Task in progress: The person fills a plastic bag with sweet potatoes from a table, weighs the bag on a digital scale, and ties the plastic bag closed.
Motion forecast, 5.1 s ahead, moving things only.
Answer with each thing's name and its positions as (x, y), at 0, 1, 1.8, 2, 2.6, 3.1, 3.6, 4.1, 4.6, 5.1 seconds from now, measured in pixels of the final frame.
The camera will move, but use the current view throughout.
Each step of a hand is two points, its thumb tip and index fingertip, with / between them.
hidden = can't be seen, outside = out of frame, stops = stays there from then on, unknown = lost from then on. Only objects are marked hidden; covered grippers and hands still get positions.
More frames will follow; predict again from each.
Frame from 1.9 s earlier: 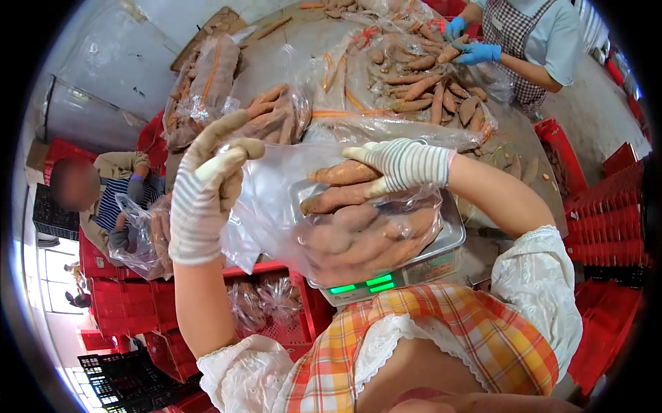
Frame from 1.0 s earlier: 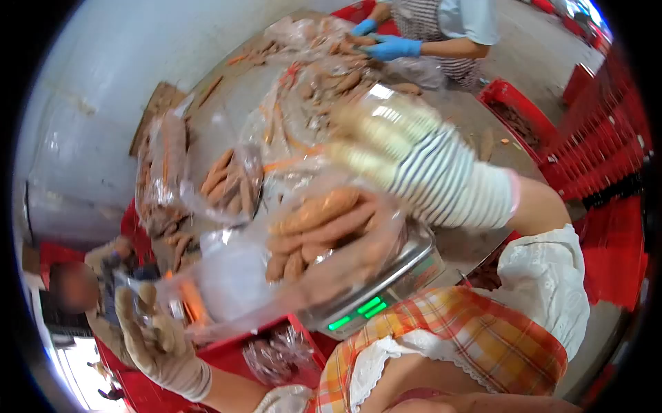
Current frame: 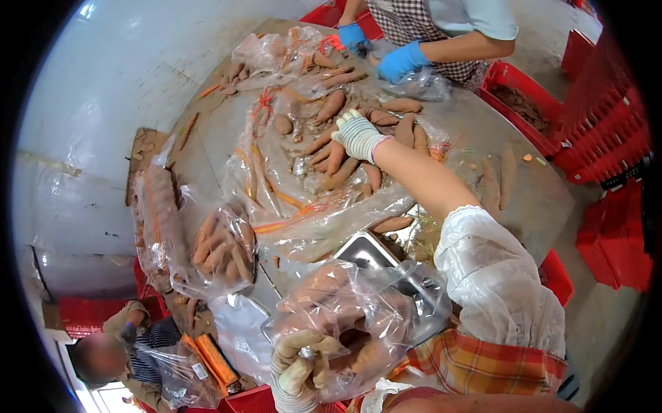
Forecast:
clear plastic bag: (346, 325) (344, 321) (377, 339) (374, 345) (371, 345) (367, 340) (356, 336) (369, 335) (358, 364) (327, 392)
long reddish sweet potato: (331, 105) hidden (358, 260) (366, 264) (374, 273) (362, 273) (327, 277) (328, 291) (378, 321) (362, 304)
thick brown sweet potato: (405, 131) (405, 131) (405, 131) (405, 131) (405, 131) (405, 131) (401, 135) (416, 160) (442, 238) (420, 282)
left hand: (302, 356)/(311, 333) (306, 328)/(316, 306) (357, 323)/(330, 280) (367, 328)/(329, 287) (367, 337)/(343, 296) (371, 317)/(340, 293) (313, 318)/(304, 299) (300, 336)/(301, 322) (346, 375)/(338, 336) outside/(253, 378)
right hand: (344, 141)/(333, 133) (327, 119)/(325, 117) (408, 238)/(384, 219) (417, 254)/(391, 235) (426, 276)/(410, 243) (407, 262)/(408, 256) (395, 154)/(401, 116) (465, 153)/(428, 166) (479, 227)/(407, 244) (472, 294)/(381, 295)

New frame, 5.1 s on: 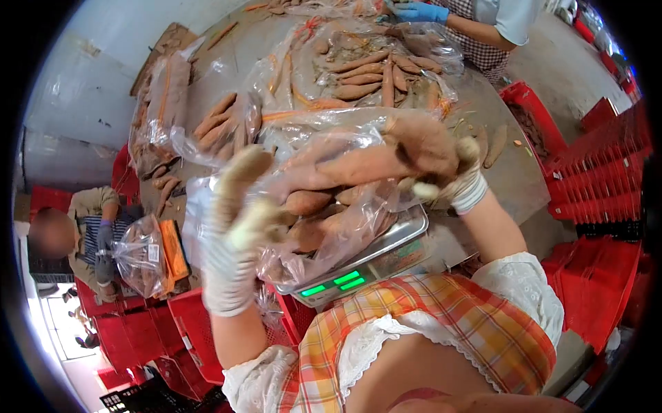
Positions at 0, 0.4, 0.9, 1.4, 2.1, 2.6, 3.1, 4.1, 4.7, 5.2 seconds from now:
clear plastic bag: (326, 201) (286, 245) (284, 248) (277, 278) (378, 178) (366, 174) (363, 174) (355, 180) (319, 200) (305, 246)
long reddish sweet potato: (362, 166) (280, 190) (295, 205) (294, 215) (339, 169) hidden hidden hidden hidden hidden
thick brown sweet potato: (422, 142) (296, 233) (282, 257) (268, 280) (350, 192) hidden hidden hidden (306, 212) (294, 252)
tapered orange sweet potato: (424, 64) (424, 64) (424, 64) (424, 64) (424, 64) (424, 64) (422, 61) (401, 67) (336, 170) (306, 229)
left hand: (270, 196)/(259, 158) (159, 272)/(169, 208) (168, 274)/(174, 211) (188, 300)/(140, 259) (341, 222)/(288, 156) (341, 190)/(312, 141) (348, 172)/(315, 139) (350, 171)/(323, 143) (229, 218)/(199, 183) (189, 300)/(144, 278)
right hand: (467, 139)/(393, 134) (324, 238)/(290, 211) (399, 210)/(369, 173) (385, 173)/(362, 135) (438, 98)/(433, 81) (426, 116)/(425, 122) (430, 66)/(434, 59) (413, 60)/(395, 71) (379, 180)/(364, 149) (350, 198)/(331, 163)

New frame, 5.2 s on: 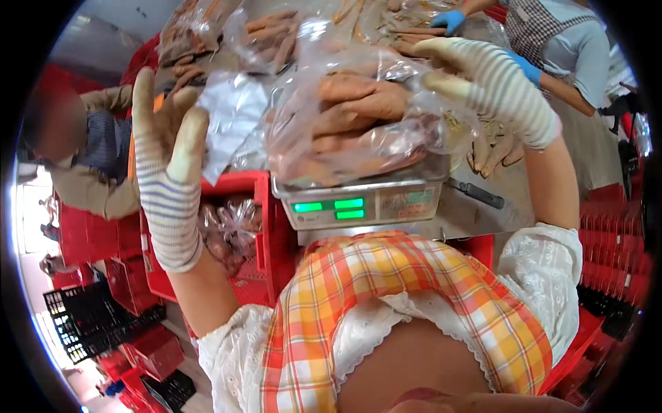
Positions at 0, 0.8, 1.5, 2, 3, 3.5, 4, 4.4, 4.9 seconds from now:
clear plastic bag: (357, 119) (360, 139) (422, 111) (408, 107) (384, 117) (388, 113) (422, 82) (407, 102) (397, 115)
tapered orange sweet potato: (367, 100) (462, 100) (508, 106) (469, 142) hidden hidden hidden hidden hidden
plump pointed sweet potato: (416, 50) (416, 50) (416, 50) (416, 50) (416, 50) (409, 48) (425, 19) (394, 30) (402, 15)
large plastic sack with orange stripe: (388, 31) (388, 31) (388, 31) (411, 40) (397, 41) (395, 27) stops
left hand: (198, 111)/(155, 73) (374, 109)/(343, 11) (375, 111)/(386, 80) (382, 78)/(384, 66) (364, 81)/(363, 75) (366, 81)/(369, 74) outside/(378, 8) (372, 0)/(369, 27) (265, 7)/(284, 26)
right hand: (432, 81)/(422, 49) (382, 132)/(367, 105) (515, 87)/(517, 87) (465, 103)/(469, 99) (400, 61)/(401, 61) (420, 54)/(419, 50) (450, 14)/(433, 22) (433, 27)/(412, 33) (420, 28)/(423, 21)

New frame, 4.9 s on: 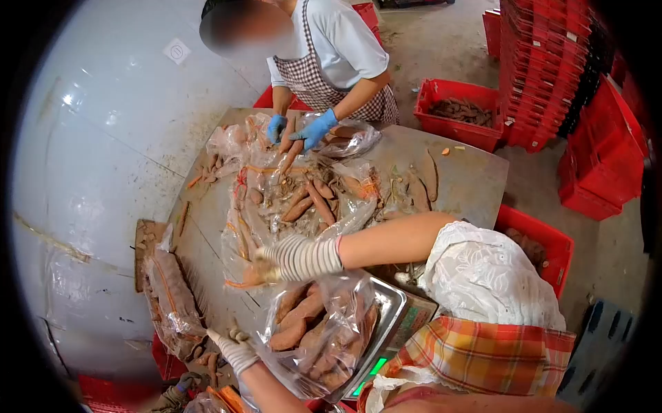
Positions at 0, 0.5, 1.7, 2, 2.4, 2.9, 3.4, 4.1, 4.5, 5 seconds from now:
clear plastic bag: (321, 330) (321, 330) (314, 339) (308, 348) (314, 346) (314, 346) (312, 349) (311, 350) (313, 348) (324, 355)
plump pointed sweet potato: (255, 274) (277, 307) (295, 329) (284, 349) (284, 369) (284, 369) hidden hidden hidden hidden
left hand: (205, 327)/(226, 321) (248, 319)/(269, 315) (252, 404)/(227, 380) outside/(217, 384) outside/(198, 405) (252, 407)/(199, 393) (212, 400)/(201, 371) (215, 390)/(189, 336) (249, 363)/(199, 321) (219, 346)/(208, 322)
right hand: (270, 276)/(267, 257) (300, 307)/(270, 291) (304, 312)/(292, 303) (301, 360)/(278, 361) (303, 336)/(277, 333) (337, 330)/(296, 313) (346, 231)/(343, 230) (237, 348)/(231, 344) (247, 347)/(233, 342) (295, 354)/(288, 353)

